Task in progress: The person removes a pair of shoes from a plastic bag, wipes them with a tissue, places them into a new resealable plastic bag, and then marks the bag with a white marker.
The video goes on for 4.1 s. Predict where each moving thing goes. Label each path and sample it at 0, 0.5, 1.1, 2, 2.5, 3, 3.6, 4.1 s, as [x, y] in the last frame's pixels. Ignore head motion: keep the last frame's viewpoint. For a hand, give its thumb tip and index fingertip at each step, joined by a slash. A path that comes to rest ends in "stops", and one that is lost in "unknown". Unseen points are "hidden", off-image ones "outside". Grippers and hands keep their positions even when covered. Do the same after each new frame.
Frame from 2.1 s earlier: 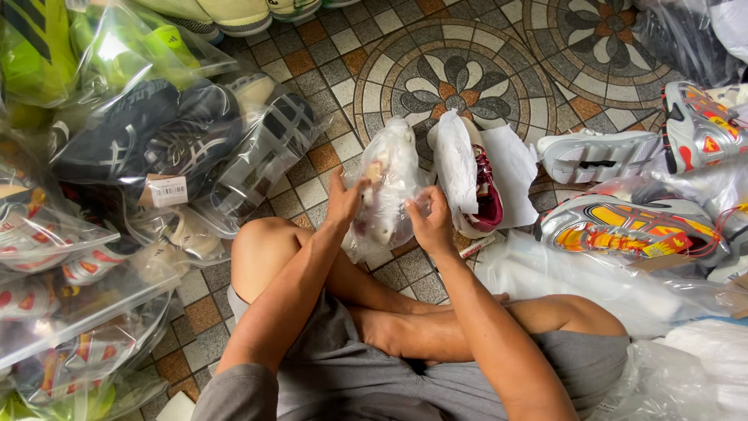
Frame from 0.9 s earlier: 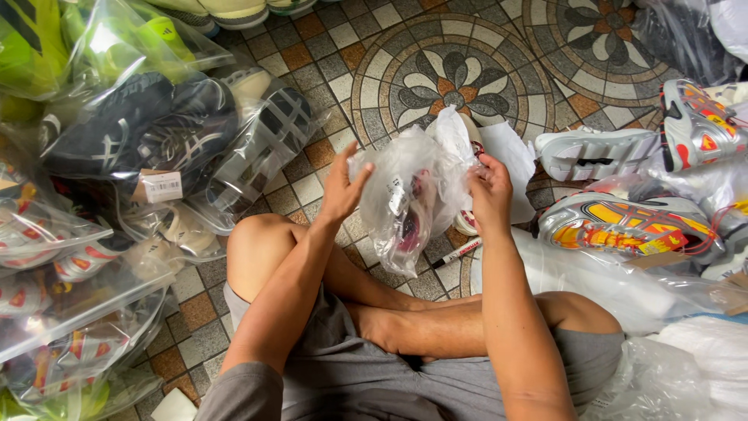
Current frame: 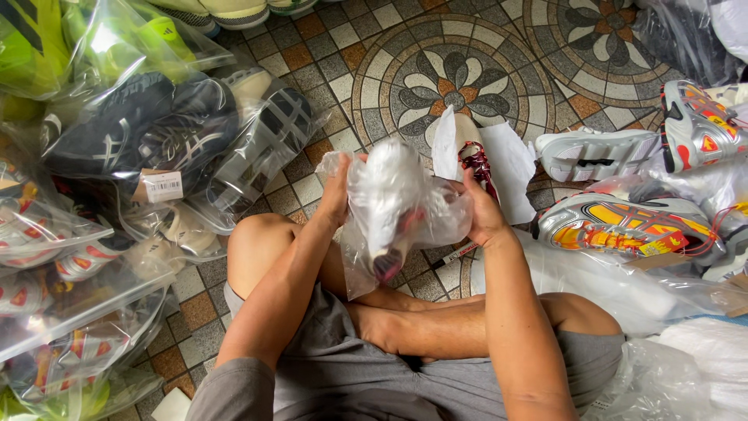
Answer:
cream and maroon sneaker with red tag: [392, 213] [395, 219] [382, 217] [384, 224] [390, 230] [416, 248] [418, 239] [457, 218]
clear plastic shoe bag: [397, 213] [403, 224] [395, 217] [391, 225] [396, 231] [415, 249] [417, 249] [413, 229]
white tissue paper: [389, 187] [392, 204] [377, 205] [378, 213] [390, 219] [419, 237] [413, 229] [469, 189]
left hand: [348, 153]/[376, 158] [381, 177]/[383, 176] [350, 164]/[355, 170] [359, 167]/[365, 171] [389, 220]/[383, 171] [413, 212]/[411, 214] [406, 208]/[405, 212] [389, 192]/[386, 195]
right hand: [468, 172]/[435, 188] [451, 228]/[448, 214] [438, 197]/[449, 200] [421, 201]/[417, 212] [411, 217]/[437, 170] [436, 207]/[439, 219] [436, 221]/[442, 212] [498, 192]/[517, 177]

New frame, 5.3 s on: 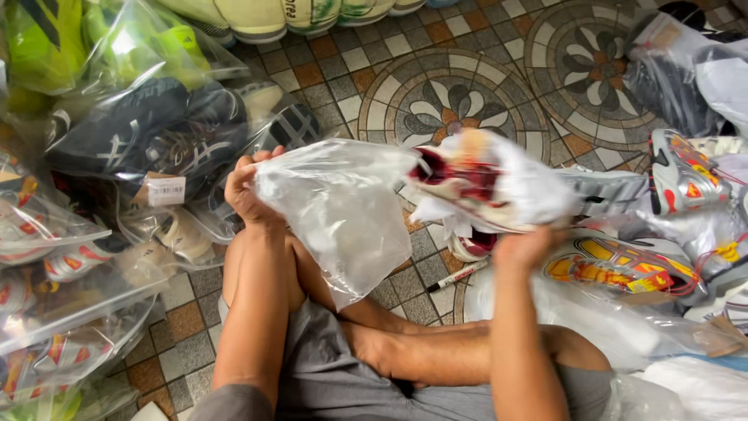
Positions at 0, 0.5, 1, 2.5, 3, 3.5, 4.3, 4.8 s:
cream and maroon sneaker with red tag: [485, 187] [404, 197] [391, 195] [395, 198] [396, 213] [397, 236] [404, 237] [394, 216]
cream and maroon sneaker: [470, 240] [470, 240] [470, 240] [470, 240] [470, 240] [470, 240] [491, 198] [463, 192]
clear plastic shoe bag: [339, 210] [345, 222] [387, 276] outside stops
white tissue paper: [526, 181] [420, 179] [412, 187] [413, 183] [409, 197] [416, 208] [412, 206] [393, 173]
white tissue paper: [435, 210] [435, 210] [435, 210] [435, 210] [435, 210] [435, 210] [502, 188] [490, 189]
left hand: [252, 173]/[251, 189] [255, 183]/[265, 194] [391, 226]/[400, 233] [353, 200]/[362, 172] [375, 241]/[365, 203] [397, 241]/[385, 226] [414, 224]/[396, 215] [401, 214]/[382, 199]
right hand: [548, 210]/[575, 207] [426, 222]/[436, 229] [412, 269]/[395, 237] unknown

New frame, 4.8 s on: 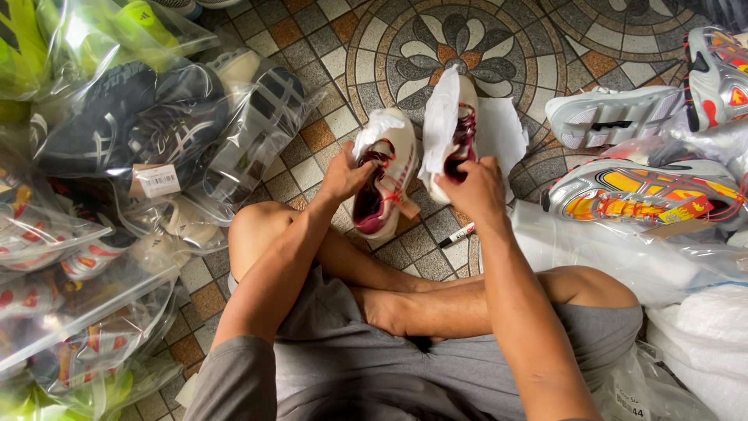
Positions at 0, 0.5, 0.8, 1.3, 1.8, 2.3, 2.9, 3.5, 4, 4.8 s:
cream and maroon sneaker with red tag: [383, 175] [388, 155] [401, 164] [550, 108] [519, 133] [544, 109] [508, 123] stops
cream and maroon sneaker: [457, 138] [460, 141] [460, 141] [460, 141] [449, 147] [474, 119] [456, 122] stops
white tissue paper: [380, 129] [358, 123] [358, 120] [397, 105] [383, 119] [373, 149] [360, 187] [343, 176] [354, 160] [354, 160]
white tissue paper: [479, 131] [507, 138] [507, 138] [507, 138] [462, 120] [391, 118] [374, 118] [454, 157] [418, 194] [473, 149]
left hand: [393, 172]/[373, 158] [371, 145]/[366, 143] [384, 152]/[364, 136] [407, 142]/[377, 96] [434, 162]/[430, 162] [302, 119]/[296, 110] [358, 162]/[370, 154] [364, 155]/[346, 163] [418, 211]/[422, 145] [453, 204]/[455, 130]
right hand: [437, 187]/[456, 178] [404, 193]/[409, 182] [423, 196]/[429, 174] [536, 167]/[527, 155] [461, 182]/[476, 184] [499, 163]/[507, 161] [414, 176]/[462, 117] [471, 148]/[482, 136] [413, 179]/[414, 159] [466, 157]/[468, 126]

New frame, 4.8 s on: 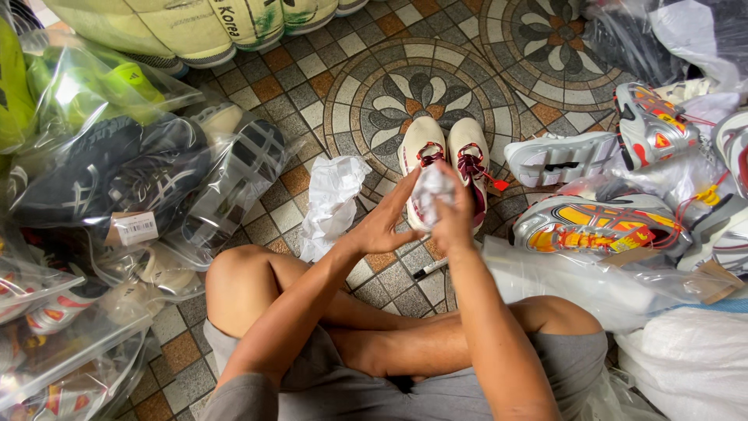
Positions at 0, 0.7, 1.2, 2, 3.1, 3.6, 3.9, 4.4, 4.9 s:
cream and maroon sneaker with red tag: [470, 170] [494, 168] [489, 160] [475, 181] [474, 166] [473, 176] stops
cream and maroon sneaker: [423, 161] [423, 161] [423, 161] [423, 161] [423, 161] [423, 161] [423, 161] [419, 184] [416, 187]
white tissue paper: [332, 205] [332, 205] [332, 205] [332, 205] [332, 193] [375, 208] [520, 170] [478, 204] [472, 199]
white tissue paper: [434, 191] [590, 189] [551, 205] [501, 202] hidden hidden hidden hidden hidden
left hand: [426, 240]/[424, 173] [461, 192]/[464, 194] [471, 180]/[469, 185] [481, 186]/[482, 186] [334, 245]/[340, 185] [397, 223]/[385, 206] [398, 232]/[402, 207] [418, 243]/[418, 232] [409, 234]/[416, 225]
right hand: [436, 197]/[435, 169] [522, 190]/[532, 178] [462, 216]/[473, 191] [476, 213]/[477, 205] [446, 199]/[459, 192] [354, 254]/[366, 202] [526, 172]/[541, 174] [488, 170]/[488, 182] [491, 169]/[490, 175]

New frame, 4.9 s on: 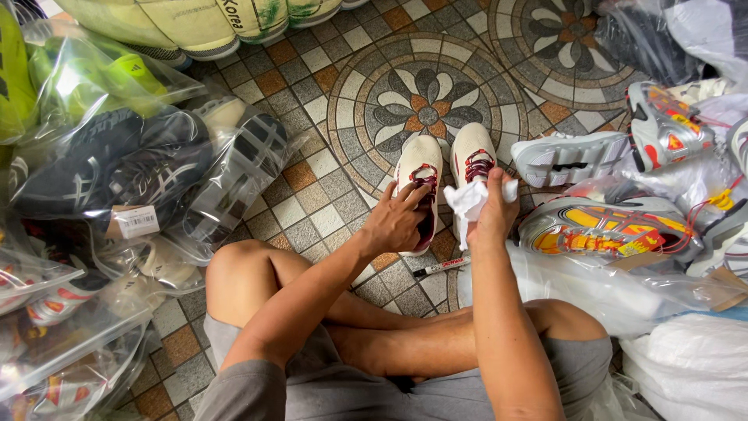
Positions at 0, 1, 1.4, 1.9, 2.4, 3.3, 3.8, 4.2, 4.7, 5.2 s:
cream and maroon sneaker with red tag: [475, 170] [475, 170] [475, 170] [475, 170] [475, 170] [475, 170] [475, 170] [475, 170] [455, 174] [444, 185]
cream and maroon sneaker: [418, 189] [424, 199] [421, 198] [417, 201] [416, 190] [420, 192] [424, 192] [424, 195] [409, 175] [401, 169]
white tissue paper: [475, 203] [495, 185] [485, 180] [443, 210] [433, 207] hidden hidden hidden hidden hidden
left hand: [410, 236]/[417, 228] [436, 196]/[430, 192] [419, 230]/[427, 208] [423, 203]/[419, 203] [429, 202]/[427, 200] [433, 208]/[436, 205] [435, 203]/[439, 198] [422, 215]/[431, 184] [420, 248]/[415, 242] [430, 214]/[410, 209]
right hand: [495, 173]/[494, 178] [508, 178]/[511, 161] [499, 181]/[513, 158] [451, 222]/[452, 197] [417, 253]/[424, 225] [392, 254]/[419, 227] [399, 249]/[418, 240] [433, 224]/[433, 225] [439, 237]/[441, 217] [453, 226]/[451, 217]

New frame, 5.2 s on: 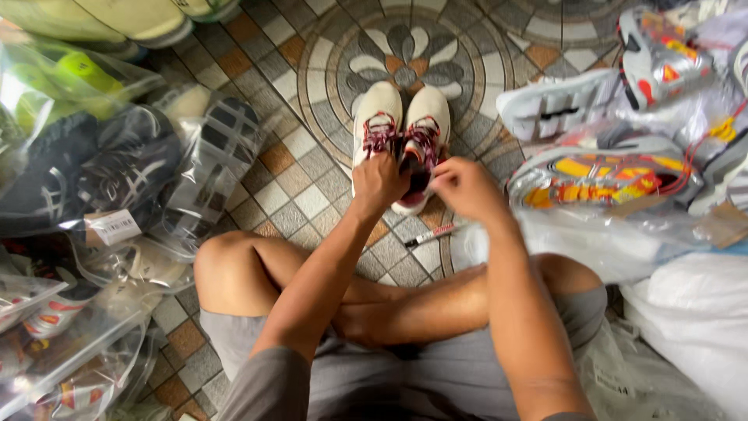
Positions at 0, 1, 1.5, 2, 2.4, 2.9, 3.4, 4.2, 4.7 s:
cream and maroon sneaker with red tag: [422, 146] [388, 178] [380, 180] [377, 212] [382, 218] [382, 216] [383, 197] [390, 171] [389, 151]
cream and maroon sneaker: [378, 134] [347, 159] [340, 162] [340, 162] [340, 162] [340, 162] [340, 162] [352, 153] [351, 123]
left hand: [414, 179]/[393, 176] [379, 202]/[361, 200] [393, 208]/[377, 178] [388, 192]/[383, 176] [383, 182]/[386, 176] [384, 179]/[386, 179] [388, 185]/[385, 166] [378, 189]/[362, 193] [375, 173]/[354, 159]
right hand: [436, 189]/[434, 179] [414, 195]/[415, 188] [394, 189]/[382, 175] [392, 185]/[391, 179] [398, 177]/[394, 175] [398, 174]/[395, 172] [409, 166]/[408, 163] [398, 186]/[408, 157] [477, 221]/[494, 216]

